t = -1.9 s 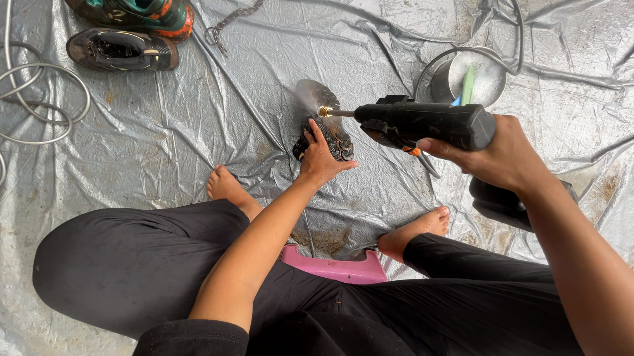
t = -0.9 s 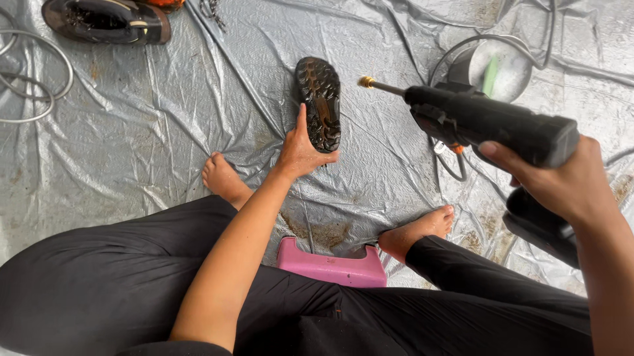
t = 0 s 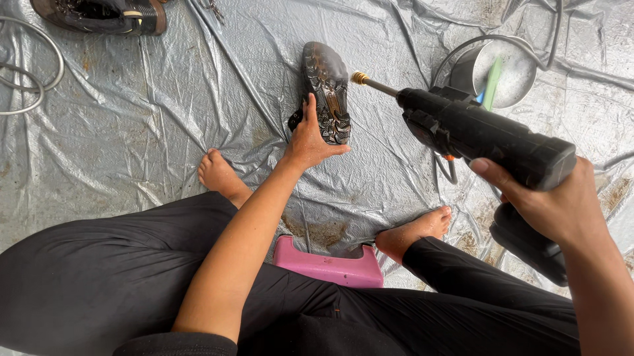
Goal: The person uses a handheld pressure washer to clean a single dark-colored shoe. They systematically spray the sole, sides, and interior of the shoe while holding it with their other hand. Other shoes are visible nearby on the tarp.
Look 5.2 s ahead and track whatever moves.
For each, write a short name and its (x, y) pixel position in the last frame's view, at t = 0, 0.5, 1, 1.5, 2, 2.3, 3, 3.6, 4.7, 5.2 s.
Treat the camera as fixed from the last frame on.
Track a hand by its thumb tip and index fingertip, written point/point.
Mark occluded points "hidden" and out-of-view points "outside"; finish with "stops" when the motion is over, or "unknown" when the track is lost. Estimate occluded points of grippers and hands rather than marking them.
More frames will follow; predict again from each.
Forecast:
black hiking shoe: (325, 95) (324, 98) (333, 113) (334, 112) (340, 102) (343, 102) (333, 70) (338, 69) (337, 79) (333, 71)
black cordless pressure washer gun: (480, 133) (493, 124) (490, 120) (493, 123) (492, 142) (493, 148) (477, 166) (477, 189) (491, 155) (486, 155)
left hand: (350, 150)/(308, 93) (345, 158)/(305, 105) (335, 181)/(310, 127) (335, 180)/(312, 126) (355, 160)/(325, 108) (356, 159)/(325, 106) (336, 123)/(316, 76) (338, 129)/(317, 76) (308, 93)/(290, 108) (316, 82)/(306, 71)
right hand: (479, 166)/(496, 176) (487, 151)/(505, 153) (483, 148)/(504, 164) (491, 158)/(512, 165) (493, 180)/(519, 174) (492, 185)/(521, 187) (476, 207)/(511, 212) (474, 233)/(506, 232) (485, 189)/(519, 203) (480, 194)/(510, 205)

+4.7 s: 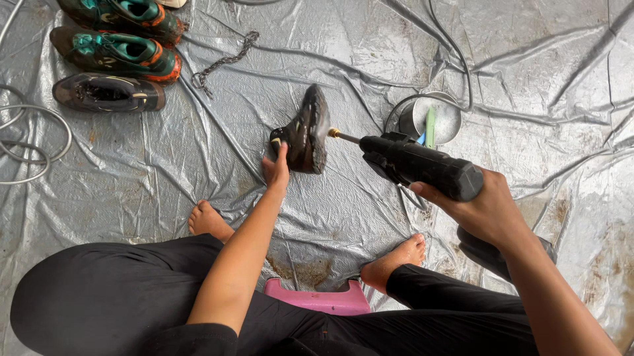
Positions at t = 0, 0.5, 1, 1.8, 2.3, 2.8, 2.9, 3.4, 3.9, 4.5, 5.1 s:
black cordless pressure washer gun: (418, 165) (413, 165) (413, 172) (407, 174) (406, 175) (404, 173) (401, 172) (393, 167) (398, 169) (408, 162) (416, 160)
left hand: (283, 143)/(270, 159) (289, 133)/(280, 126) (305, 153)/(286, 142) (301, 150)/(292, 136) (292, 143)/(292, 139) (291, 151)/(289, 134) stops
right hand: (419, 190)/(447, 199) (415, 194)/(439, 200) (418, 206)/(442, 194) (430, 208)/(436, 193) (431, 205)/(437, 188) (430, 202)/(433, 181) (424, 201)/(431, 187) (412, 198)/(421, 190) (418, 199)/(427, 190) (423, 190)/(437, 184) (427, 189)/(443, 182)

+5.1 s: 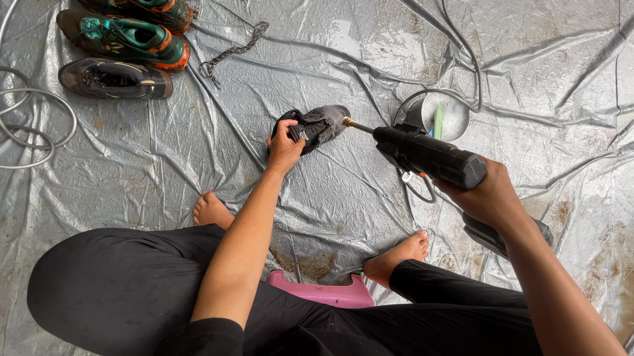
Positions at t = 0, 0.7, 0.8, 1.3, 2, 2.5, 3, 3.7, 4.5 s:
black hiking shoe: (312, 128) (313, 128) (313, 128) (313, 128) (310, 133) (300, 117) (297, 136) (298, 147) (307, 123)
black cordless pressure washer gun: (427, 155) (426, 160) (429, 158) (430, 157) (433, 148) (428, 152) (415, 164) (392, 181) (424, 156)
left hand: (300, 141)/(297, 124) (300, 142)/(296, 124) (300, 141)/(296, 123) (301, 141)/(297, 123) (292, 126)/(281, 111) (287, 134)/(294, 116) (292, 165)/(273, 146) (306, 176)/(253, 147) (312, 145)/(276, 142)
right hand: (437, 184)/(453, 178) (437, 189)/(452, 182) (440, 186)/(454, 182) (441, 186)/(456, 182) (433, 176)/(457, 173) (437, 187)/(455, 179) (428, 199)/(440, 189) (413, 212)/(423, 208) (432, 191)/(451, 186)

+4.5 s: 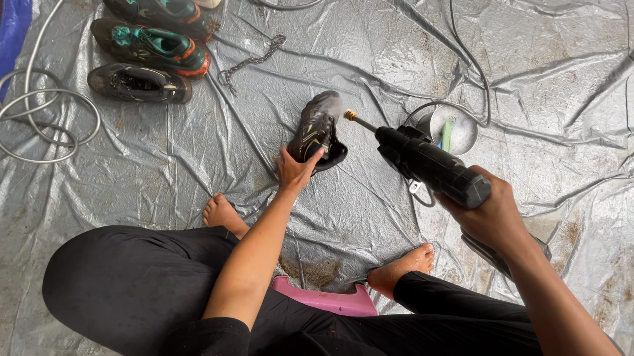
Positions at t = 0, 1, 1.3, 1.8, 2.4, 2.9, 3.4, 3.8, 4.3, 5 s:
black hiking shoe: (318, 131) (320, 130) (321, 132) (319, 130) (320, 131) (318, 130) (323, 109) (316, 113) (287, 92) (283, 80)
black cordless pressure washer gun: (431, 164) (410, 187) (405, 188) (374, 172) (368, 181) (362, 183) (397, 173) (407, 173) (402, 174) (387, 167)
left hand: (322, 151)/(287, 147) (329, 139)/(325, 133) (312, 114)/(311, 114) (309, 111)/(295, 113) (307, 89)/(295, 87) (315, 88)/(296, 97) (308, 58)/(293, 70) (298, 63)/(265, 67) (278, 40)/(246, 32) (261, 16)/(242, 15)
right hand: (439, 198)/(457, 195) (428, 224)/(432, 213) (421, 222)/(429, 212) (380, 203)/(390, 195) (372, 208)/(380, 204) (361, 206)/(370, 207) (388, 199)/(393, 204) (404, 192)/(414, 187) (399, 199)/(406, 200) (389, 192)/(392, 195)

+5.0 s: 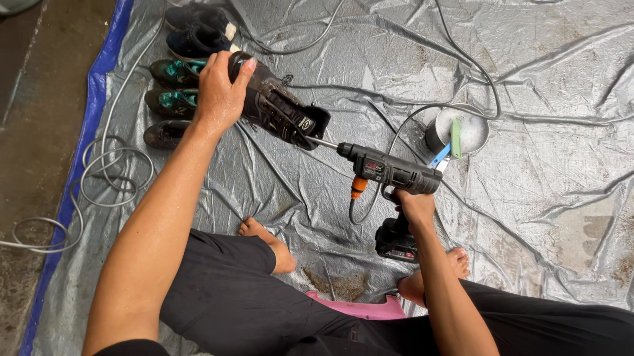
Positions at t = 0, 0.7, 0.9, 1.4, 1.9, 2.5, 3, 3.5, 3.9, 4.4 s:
black hiking shoe: (277, 106) (273, 110) (270, 111) (267, 115) (257, 113) (266, 105) stops
black cordless pressure washer gun: (390, 169) (387, 159) (392, 159) (399, 158) (403, 156) (408, 151) (411, 150) (412, 149) (408, 150) (403, 149)
left hand: (250, 60)/(239, 63) (251, 67)/(237, 66) (256, 71)/(240, 66) (262, 79)/(244, 72) (242, 75)/(222, 76) (251, 70)/(233, 72) (247, 70)/(228, 73) (244, 66)/(226, 67) stops
right hand: (396, 192)/(400, 195) (396, 178)/(399, 181) (399, 175)/(406, 175) (413, 177)/(424, 181) (417, 175)/(427, 181) (417, 170)/(431, 178) (420, 171)/(431, 179) (420, 169)/(430, 177) (414, 167)/(423, 175) (408, 170)/(419, 173)

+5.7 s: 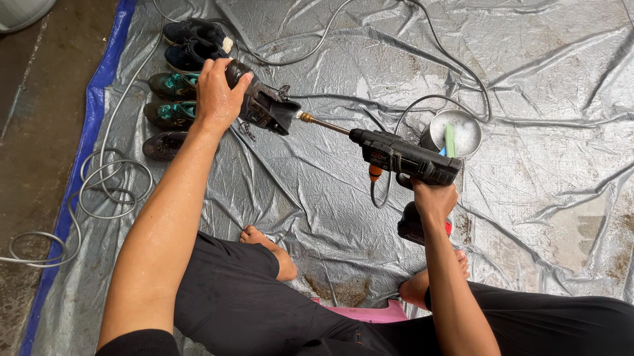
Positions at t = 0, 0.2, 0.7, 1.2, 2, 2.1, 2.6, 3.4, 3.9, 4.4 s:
left hand: (249, 74)/(232, 62) (249, 73)/(233, 60) (243, 73)/(230, 66) (250, 76)/(234, 65) (249, 74)/(232, 57) (249, 74)/(232, 58) (244, 71)/(229, 59) (240, 73)/(219, 86) (241, 72)/(218, 86) (249, 75)/(232, 69)

